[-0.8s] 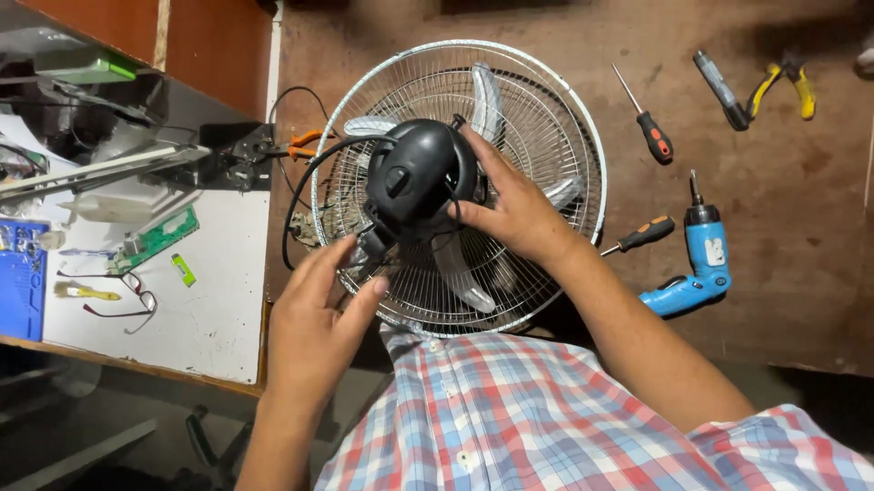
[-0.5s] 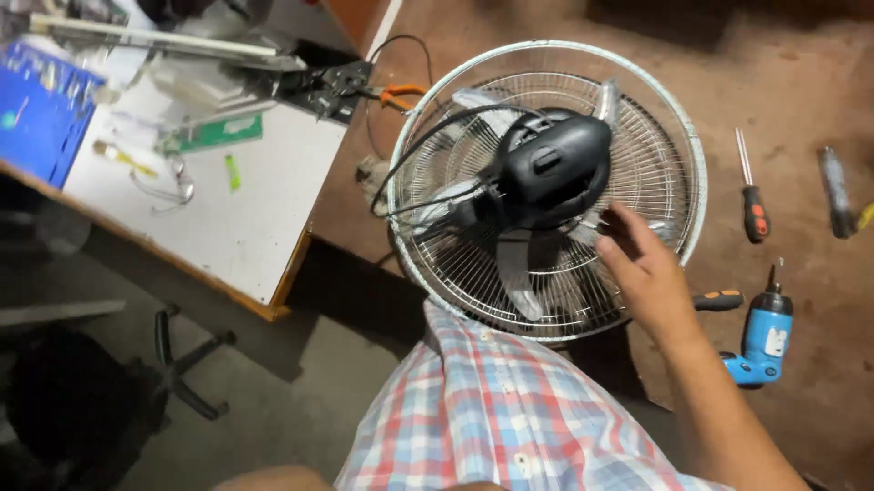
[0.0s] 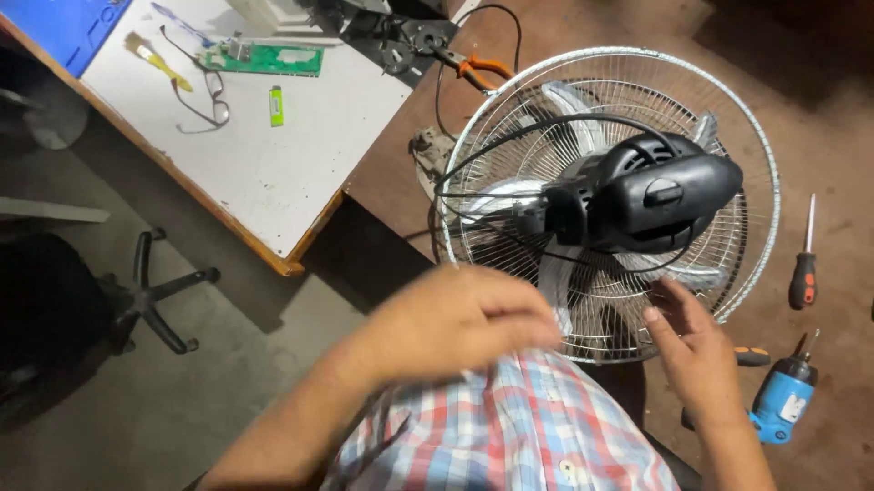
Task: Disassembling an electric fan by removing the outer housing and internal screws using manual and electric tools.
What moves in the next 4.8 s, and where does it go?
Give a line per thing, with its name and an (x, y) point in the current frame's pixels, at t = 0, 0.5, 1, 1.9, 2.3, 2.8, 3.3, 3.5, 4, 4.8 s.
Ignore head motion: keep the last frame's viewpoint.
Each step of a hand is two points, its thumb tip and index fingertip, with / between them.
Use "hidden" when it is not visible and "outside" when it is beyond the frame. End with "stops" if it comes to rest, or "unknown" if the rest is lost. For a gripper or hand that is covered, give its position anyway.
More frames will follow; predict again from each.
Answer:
electric fan with wire cage and black motor: (615, 205) (603, 199) (600, 200) (588, 192) (585, 192) (573, 174) (591, 164) (605, 154) (632, 157) (634, 176)
grey-brown cloth rag: (430, 157) (426, 148) (309, 143) (300, 136) stops
orange-handled pliers: (471, 68) (471, 68) (471, 68) (408, 85) (366, 94) (360, 83) stops
black power cord with white plug: hidden hidden (400, 163) (400, 163) (400, 163) (413, 173) (406, 166) (418, 169) (420, 190) (440, 210)
left hand: (526, 327)/(541, 341) (413, 167)/(420, 168) (290, 131)/(315, 108) (400, 84)/(420, 71) (337, 102)/(362, 102) (400, 184)/(412, 171) (394, 181)/(400, 169) (401, 181)/(410, 167) (395, 203)/(403, 181) (516, 308)/(527, 301)
right hand: (648, 314)/(662, 280) (594, 312)/(639, 289) (597, 311)/(638, 294) (595, 300)/(629, 281) (594, 302)/(631, 282) (548, 296)/(625, 302) (527, 288)/(593, 279) (562, 269)/(623, 260) (598, 303)/(650, 282) outside

